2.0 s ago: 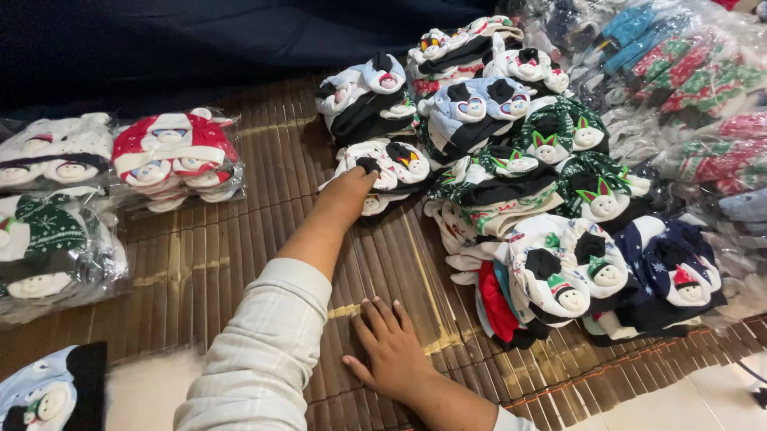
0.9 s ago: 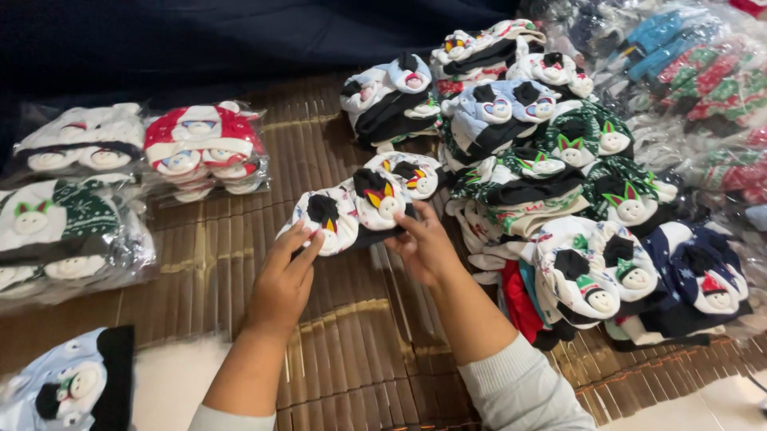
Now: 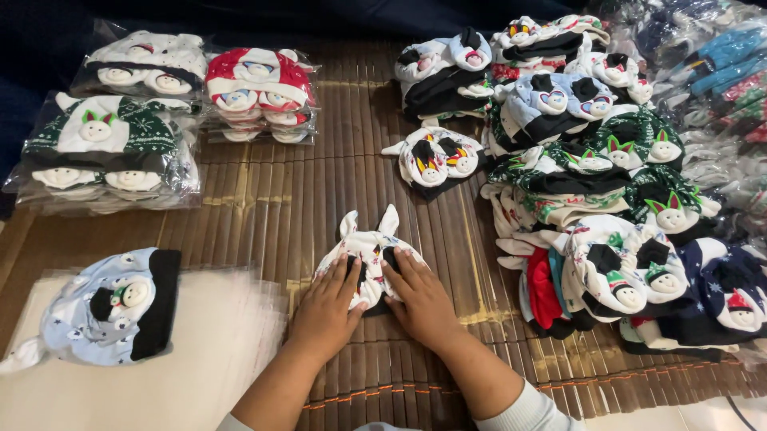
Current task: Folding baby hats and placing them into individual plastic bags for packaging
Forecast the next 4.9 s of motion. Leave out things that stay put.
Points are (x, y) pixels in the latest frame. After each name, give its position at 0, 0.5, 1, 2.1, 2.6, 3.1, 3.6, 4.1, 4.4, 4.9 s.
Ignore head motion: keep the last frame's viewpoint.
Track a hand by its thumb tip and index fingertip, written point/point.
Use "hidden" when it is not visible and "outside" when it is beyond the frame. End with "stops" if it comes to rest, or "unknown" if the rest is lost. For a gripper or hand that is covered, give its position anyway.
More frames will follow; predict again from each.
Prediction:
white bunny baby hat with black brim: (372, 266) (371, 273) (371, 273) (376, 269) (382, 267) (382, 266) (383, 257) (390, 260) (387, 264) (395, 257)
white bunny baby bootie: (349, 273) (290, 255) (289, 248) (285, 258) stops
white bunny baby bootie: (397, 263) (459, 250) (450, 245) (452, 252) (451, 248) (469, 254) (377, 310) (399, 300) (411, 295) (417, 298)
left hand: (364, 304)/(355, 262) (275, 258)/(275, 249) (303, 290)/(310, 268) (346, 301)/(357, 271) (369, 295)/(384, 269) (375, 277)/(380, 261) (365, 265)/(372, 248) (381, 277)/(395, 261) (371, 284)/(387, 268) (364, 290)/(364, 263)
right hand: (388, 298)/(385, 262) (472, 243)/(469, 236) (431, 276)/(433, 245) (407, 306)/(402, 274) (447, 291)/(437, 253) (490, 256)/(485, 246) (384, 339)/(371, 312) (412, 293)/(407, 285) (416, 303)/(415, 288) (329, 297)/(321, 267)

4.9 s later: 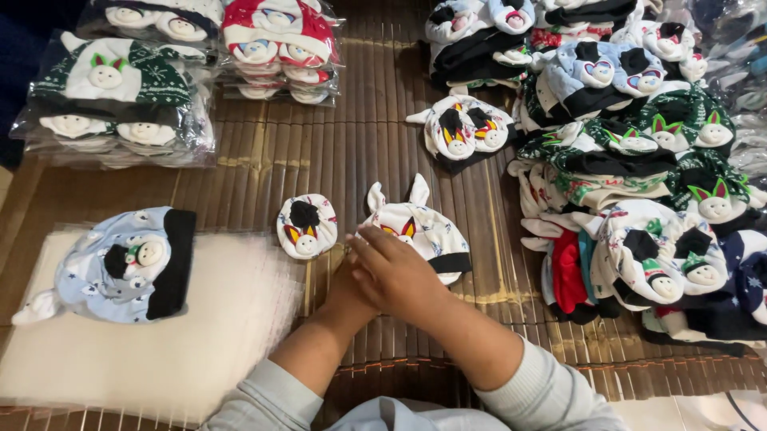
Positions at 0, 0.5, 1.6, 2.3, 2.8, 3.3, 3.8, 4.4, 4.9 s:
white bunny baby bootie: (307, 226) (308, 216) (397, 259) hidden hidden (387, 286) stops
white bunny baby bootie: (448, 277) (448, 277) (448, 277) (448, 277) (448, 277) (433, 279) (431, 279) (433, 286) (433, 286)
left hand: (385, 266)/(387, 238) (394, 267)/(390, 247) (381, 245)/(388, 225) (385, 285)/(398, 255) (354, 277)/(360, 255) (369, 277)/(374, 265) (388, 268)/(403, 244) (379, 255)/(383, 261) (378, 282)/(381, 270)
right hand: (355, 271)/(350, 239) (315, 238)/(295, 219) (394, 298)/(387, 268) (391, 297)/(391, 284) (379, 301)/(374, 285) (428, 291)/(424, 281) (438, 288)/(434, 278) (440, 276)/(437, 259) (449, 276)/(448, 269)

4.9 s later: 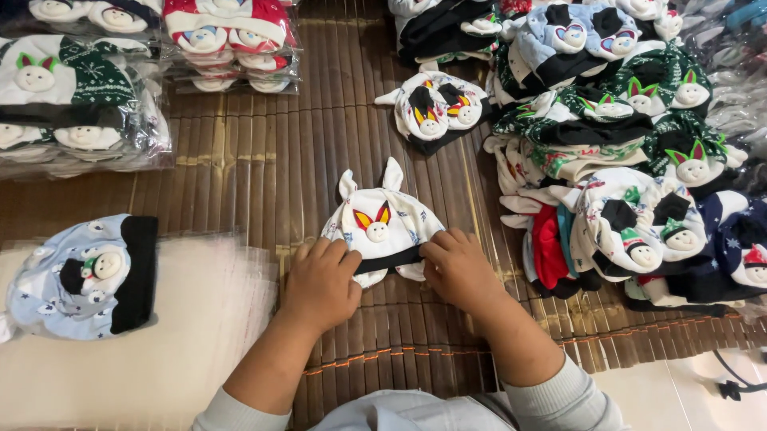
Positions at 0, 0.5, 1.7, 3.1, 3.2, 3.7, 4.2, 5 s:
white bunny baby hat with black brim: (381, 229) (376, 228) (368, 239) (375, 235) (375, 235) (375, 235) (379, 228) (422, 221)
white bunny baby bootie: (369, 277) (369, 277) (369, 277) (369, 277) (369, 277) (369, 277) (369, 277) (415, 269)
white bunny baby bootie: (412, 271) (412, 271) (412, 271) (412, 271) (412, 271) (412, 271) (412, 271) (464, 254)
clear plastic bag: hidden hidden (188, 338) (200, 337) (218, 339) (318, 308) (311, 291) (307, 244)
left hand: (354, 276)/(356, 263) (369, 232)/(361, 192) (215, 357)/(197, 316) (177, 320)/(167, 289) (175, 320)/(156, 287) (283, 305)/(242, 282) (292, 284)/(266, 247) (334, 264)/(365, 231)
right hand: (427, 262)/(425, 255) (376, 233)/(375, 196) (381, 221)/(382, 195) (246, 307)/(250, 298) (262, 307)/(259, 294) (356, 267)/(358, 237) (416, 237)/(441, 231) (451, 226)/(473, 206)

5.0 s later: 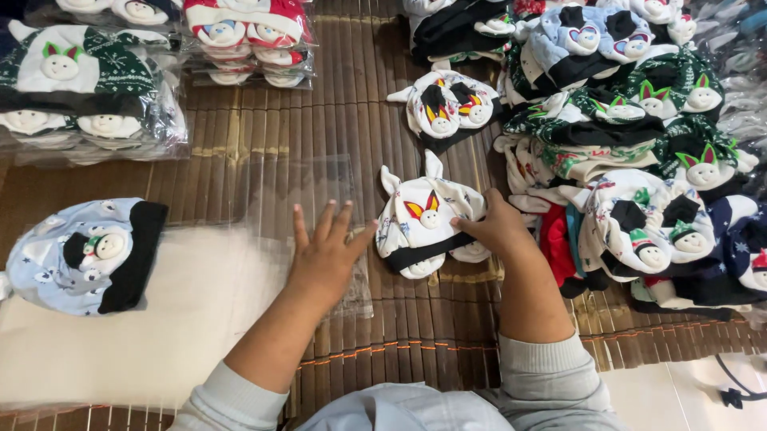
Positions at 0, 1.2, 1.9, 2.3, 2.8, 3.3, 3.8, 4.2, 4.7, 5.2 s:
white bunny baby hat with black brim: (429, 218) (402, 205) (405, 217) (411, 212) (412, 213) (425, 209) (456, 206) (379, 290) (409, 289) (392, 275)
clear plastic bag: (314, 235) (306, 230) (304, 241) (303, 233) (303, 218) (308, 213) (327, 190) (306, 188) stops
left hand: (340, 256)/(372, 225) (419, 247)/(408, 238) (295, 338)/(293, 307) (283, 308)/(291, 289) (276, 282)/(281, 273) (287, 284)/(290, 260) (322, 267)/(315, 262) (325, 265)/(316, 263) (338, 264)/(324, 241) (343, 257)/(343, 241)
right hand: (458, 223)/(481, 204) (412, 250)/(408, 224) (414, 255)/(411, 226) (430, 252)/(430, 216) (431, 248)/(428, 213) (443, 239)/(445, 206) (472, 232)/(477, 199) (413, 310)/(403, 277) (445, 307)/(424, 269) (420, 292)/(408, 253)

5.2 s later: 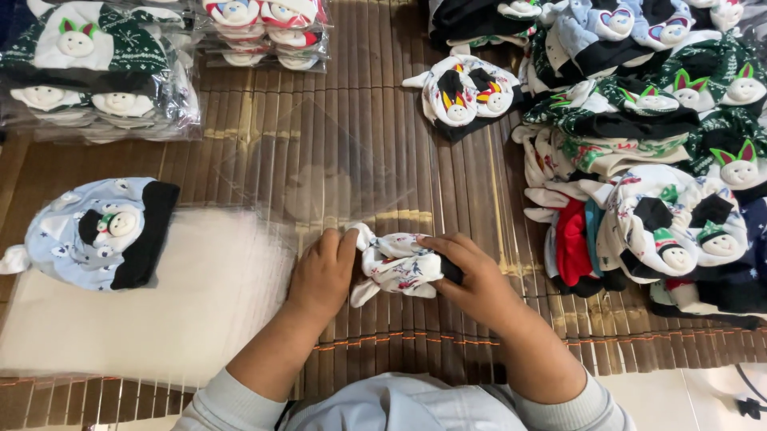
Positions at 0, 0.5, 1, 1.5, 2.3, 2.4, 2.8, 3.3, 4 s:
white bunny baby hat with black brim: (401, 263) (403, 263) (431, 233) (414, 240) (398, 225) (395, 222) (393, 221) (400, 220) (386, 206)
clear plastic bag: (318, 174) (321, 178) (338, 179) (330, 185) (365, 191) (364, 191) (362, 191) (365, 202) (376, 200)
left hand: (353, 244)/(354, 227) (355, 237)/(370, 227) (369, 247)/(375, 226) (349, 235)/(370, 226) (421, 251)/(424, 216) (435, 261)/(440, 226) (438, 266)/(444, 234) (419, 259)/(423, 227) (423, 262)/(428, 229)
right hand: (429, 281)/(419, 242) (428, 283)/(418, 242) (445, 246)/(457, 218) (426, 258)/(442, 228) (414, 268)/(441, 239) (425, 268)/(450, 250) (422, 263)/(429, 254) (415, 262)/(431, 251) (410, 247)/(412, 215)

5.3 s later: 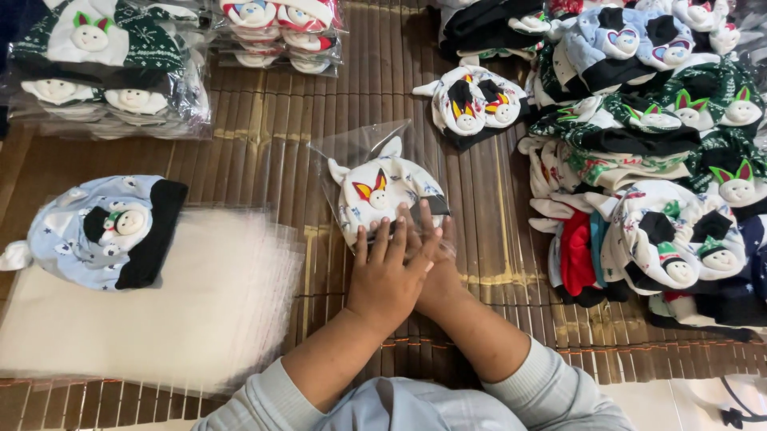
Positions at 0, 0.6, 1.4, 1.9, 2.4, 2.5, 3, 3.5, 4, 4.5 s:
white bunny baby hat with black brim: (386, 196) (378, 179) (380, 173) (392, 201) (390, 200) (391, 200) (393, 200) (394, 202) (393, 203) (395, 191)
clear plastic bag: (383, 199) (381, 194) (383, 192) (390, 232) (389, 231) (389, 231) (391, 230) (391, 232) (391, 233) (394, 223)
left hand: (432, 262)/(440, 229) (427, 258)/(440, 231) (429, 264)/(442, 234) (399, 332)/(411, 274) (340, 154)/(336, 158) (338, 160)/(335, 160) (331, 193)/(326, 199) (333, 219)/(332, 221) (340, 236)/(333, 231) (343, 233)/(337, 227)
right hand: (397, 263)/(379, 225) (362, 236)/(358, 200) (368, 235)/(364, 200) (464, 267)/(441, 269) (446, 167)/(448, 171) (447, 167)/(448, 171) (454, 193)/(451, 198) (453, 218)/(451, 219) (448, 218)/(448, 220) (452, 211)/(452, 209)

